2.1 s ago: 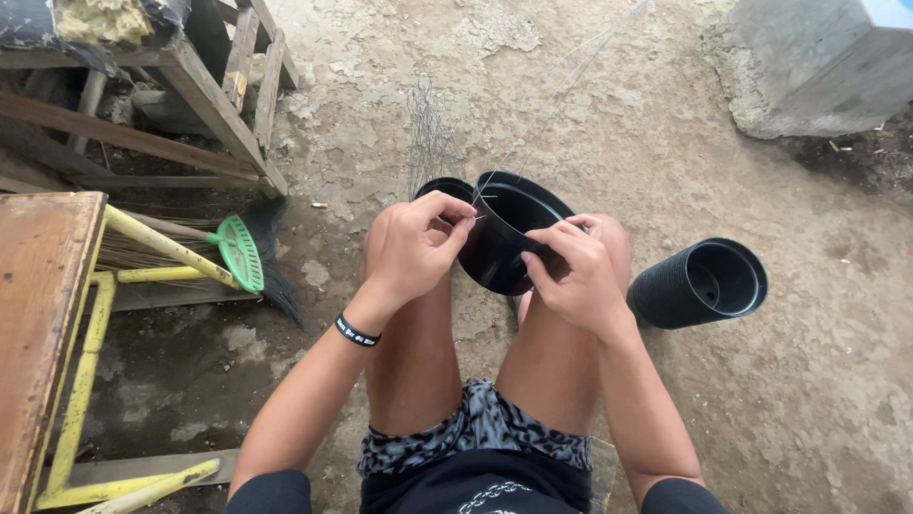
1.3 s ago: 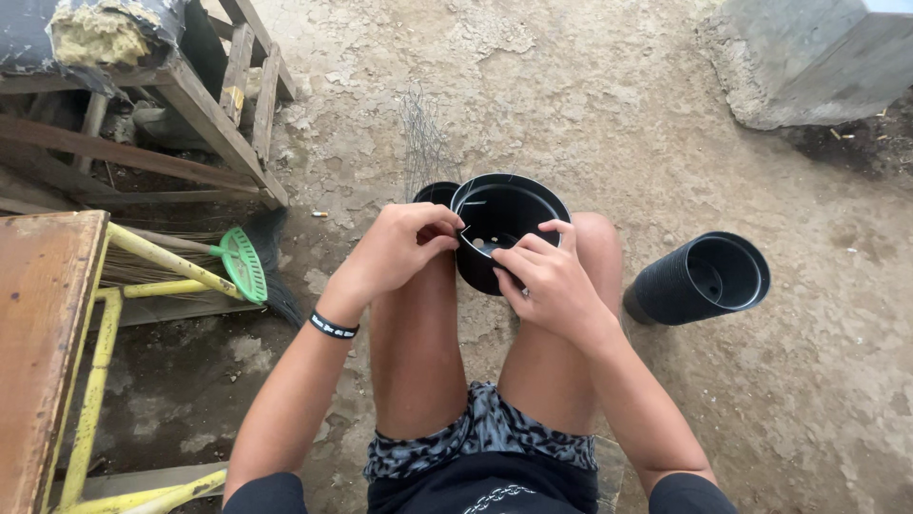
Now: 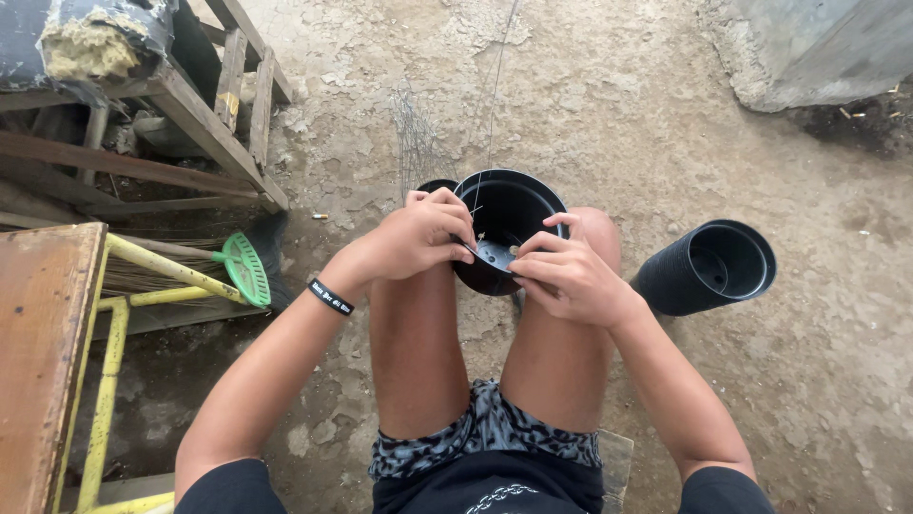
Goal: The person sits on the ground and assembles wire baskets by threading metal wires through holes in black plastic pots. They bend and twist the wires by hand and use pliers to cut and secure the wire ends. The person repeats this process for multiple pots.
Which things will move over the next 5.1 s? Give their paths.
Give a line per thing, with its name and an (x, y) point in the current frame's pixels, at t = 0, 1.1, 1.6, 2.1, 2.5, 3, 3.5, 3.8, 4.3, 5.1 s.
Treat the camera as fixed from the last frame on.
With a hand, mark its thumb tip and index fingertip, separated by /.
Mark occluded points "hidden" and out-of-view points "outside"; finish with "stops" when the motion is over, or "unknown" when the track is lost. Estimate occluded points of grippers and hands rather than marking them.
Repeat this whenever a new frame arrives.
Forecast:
black plastic pot: (508, 228) (494, 240) (492, 239) (490, 237) (492, 239) (502, 239) (527, 204) (530, 197) (531, 197) (539, 312)
three-strand wire pot hanger: (494, 107) (513, 150) (511, 151) (507, 153) (503, 156) (486, 153) (470, 124) (472, 129) (463, 144) (513, 156)
left hand: (467, 265)/(468, 255) (498, 260)/(500, 247) (498, 254)/(495, 253) (493, 267)/(499, 271) (487, 262)/(492, 255) (494, 270)/(494, 266) (493, 235)/(488, 229) (483, 217)/(478, 217) (470, 215)/(461, 198) (476, 243)/(503, 237)
right hand: (522, 282)/(514, 271) (505, 230)/(502, 228) (502, 219)/(499, 217) (500, 222)/(499, 220) (499, 230)/(495, 225) (536, 277)/(534, 268) (518, 262)/(522, 253) (500, 252)/(506, 256) (497, 258)/(495, 252) (610, 318)/(596, 302)

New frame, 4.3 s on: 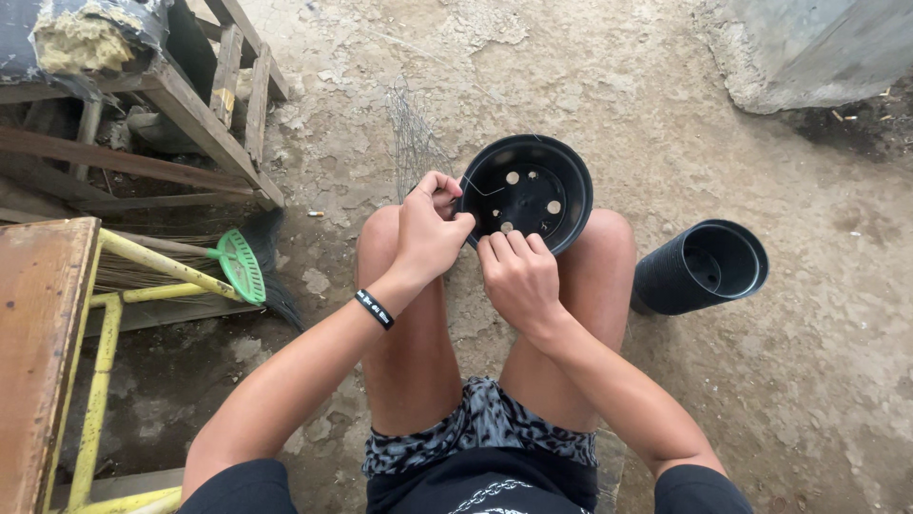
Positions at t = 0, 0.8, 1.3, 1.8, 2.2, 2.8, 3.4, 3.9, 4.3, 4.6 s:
black plastic pot: (526, 196) (534, 310) (525, 248) (499, 223) (497, 226) (492, 224) (496, 229) (498, 225) (512, 204) (534, 181)
three-strand wire pot hanger: (459, 143) (509, 154) (526, 123) (611, 125) (571, 125) (564, 120) (535, 134) (522, 150) (529, 144) (538, 130)
left hand: (466, 213)/(457, 196) (472, 240)/(499, 235) (493, 230)/(488, 226) (527, 252)/(514, 244) (511, 246)/(509, 236) (510, 259)/(514, 251) (505, 254)/(510, 244) (503, 253)/(507, 243) (508, 238)/(505, 237) (500, 215)/(493, 213)
right hand: (493, 256)/(491, 251) (604, 316)/(590, 300) (607, 211)/(609, 180) (544, 202)/(539, 203) (529, 182)/(530, 199) (505, 167)/(511, 186) (516, 181)/(520, 197) (536, 261)/(524, 238) (523, 253)/(524, 242) (512, 236)/(511, 234)

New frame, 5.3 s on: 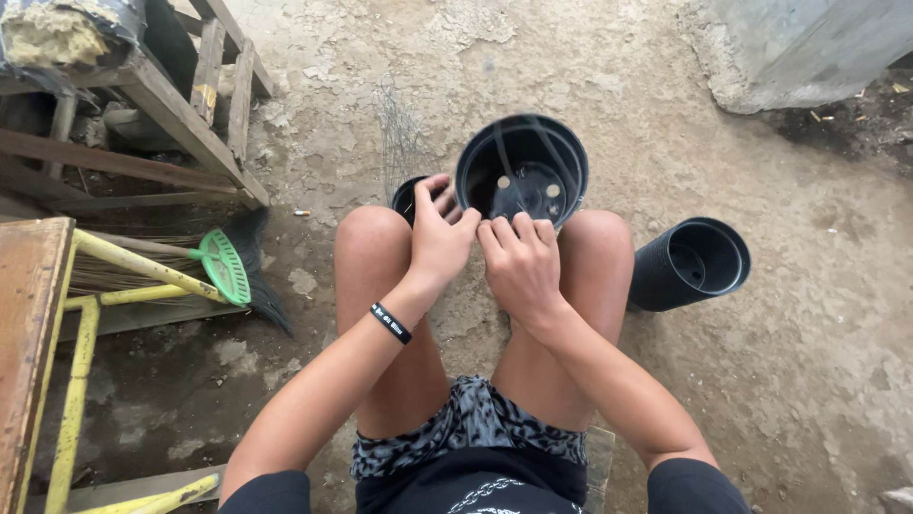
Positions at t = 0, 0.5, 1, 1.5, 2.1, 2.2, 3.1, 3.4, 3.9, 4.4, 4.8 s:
black plastic pot: (522, 174) (514, 174) (509, 233) (494, 264) (469, 275) (467, 279) (525, 232) (476, 214) (443, 210) (436, 215) (431, 214)
three-strand wire pot hanger: (502, 131) (478, 169) (434, 169) (426, 188) (406, 166) (404, 172) hidden hidden hidden hidden hidden
fanned bunch of hooked wires: (398, 131) (398, 131) (398, 131) (398, 131) (398, 131) (398, 131) (416, 138) (410, 136) (398, 130) stops
left hand: (472, 206)/(451, 179) (470, 213)/(474, 204) (453, 212)/(470, 195) (368, 78)/(427, 71) (355, 23)/(384, 50) (357, 27)/(388, 56) (444, 141)/(432, 106) (425, 130)/(420, 116) (413, 127)/(405, 121) (412, 126)/(402, 122) (408, 132)/(397, 128)
right hand: (490, 241)/(486, 229) (483, 244)/(481, 228) (533, 307)/(541, 257) (495, 317)/(520, 309) (483, 338)/(476, 327) (474, 344)/(469, 330) (527, 294)/(515, 280) (483, 276)/(476, 270) (455, 271)/(441, 259) (424, 273)/(436, 265) (409, 272)/(428, 266)

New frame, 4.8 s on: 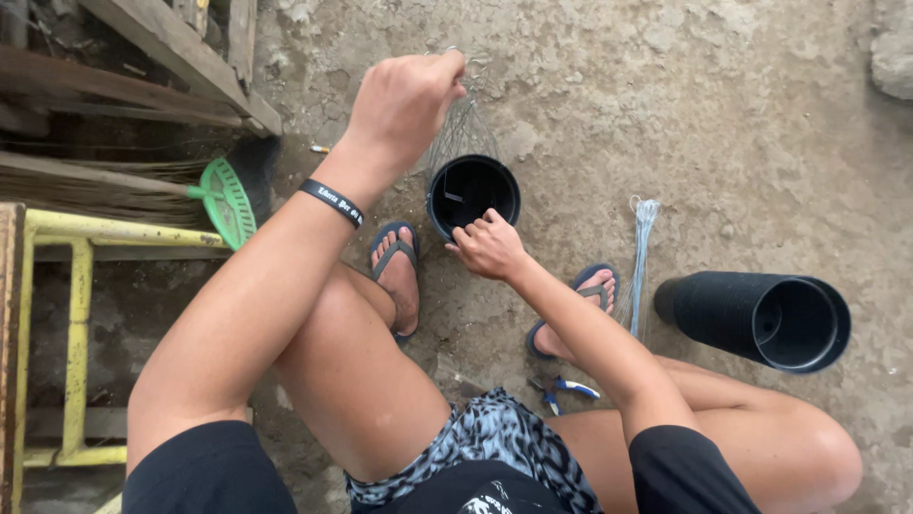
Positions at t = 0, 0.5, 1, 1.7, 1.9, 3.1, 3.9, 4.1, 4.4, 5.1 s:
bundle of silver wire hangers: (641, 264) (641, 264) (641, 264) (641, 264) (660, 253) (640, 273) stops
thin silver wire hanger: hidden hidden hidden hidden hidden (620, 131) (691, 130) (679, 160) (635, 155) (568, 126)
left hand: (463, 89)/(450, 82) (452, 90)/(447, 83) (408, 100)/(397, 86) (374, 123)/(374, 110) (376, 125)/(380, 113) (612, 92)/(606, 101) (657, 211)/(669, 197) (665, 184)/(667, 153) (638, 172)/(642, 169) (575, 104)/(573, 110)
right hand: (435, 244)/(458, 239) (436, 207)/(440, 138) (554, 203)/(544, 183) (604, 266)/(637, 249) (609, 264)/(627, 260) (616, 272)/(618, 269) (679, 168)/(662, 161) (674, 192)/(662, 190) (637, 195)/(626, 199) (592, 187)/(579, 211)

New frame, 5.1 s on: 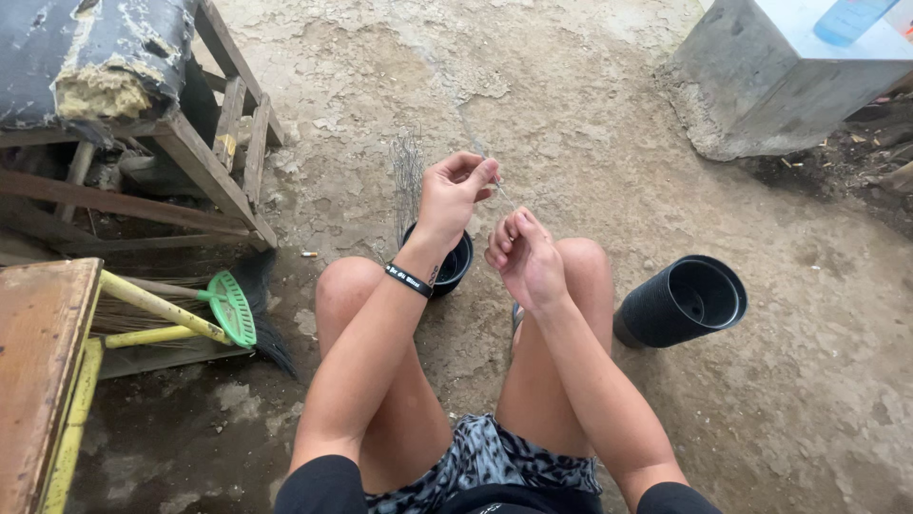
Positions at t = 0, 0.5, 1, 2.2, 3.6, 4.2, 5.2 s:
thin silver wire hanger: (492, 178) (487, 163) (498, 195) (492, 232) (540, 230) stops
left hand: (494, 166)/(494, 170) (488, 142)/(489, 151) (481, 131)/(482, 138) (449, 109)/(451, 118) (528, 241)/(531, 235) (533, 236)/(532, 229) (533, 235)/(532, 228)
right hand: (520, 214)/(517, 235) (518, 222)/(513, 237) (532, 273)/(527, 292) (538, 358)/(547, 370) (546, 239)/(547, 230) stops

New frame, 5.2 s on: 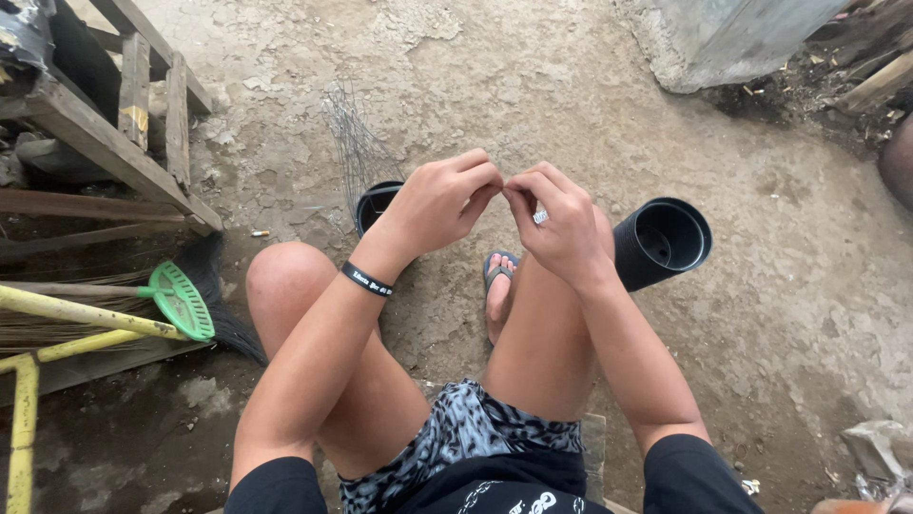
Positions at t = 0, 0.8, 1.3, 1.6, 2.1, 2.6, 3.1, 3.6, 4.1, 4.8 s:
thin silver wire hanger: (504, 186) (481, 248) (504, 258) (488, 259) (476, 266) (518, 266) (530, 272) (538, 285) stops
blue-handled pliers: hidden (544, 378) (539, 377) (536, 376) (563, 322) (564, 296) (589, 312) (558, 312) stops
left hand: (495, 195)/(493, 188) (476, 247)/(473, 248) (499, 255)/(490, 264) (484, 256)/(477, 264) (474, 265)/(472, 271) (515, 262)/(512, 264) (528, 271)/(526, 281) (535, 284)/(531, 293) stops
right hand: (509, 191)/(512, 184) (538, 393)/(538, 346) (522, 372)/(516, 354) (532, 347)/(532, 346) (568, 318)/(550, 311) (574, 307)/(557, 300) (593, 308)/(564, 314) (553, 333)/(539, 304) (555, 336)/(540, 308) (548, 332)/(536, 311)

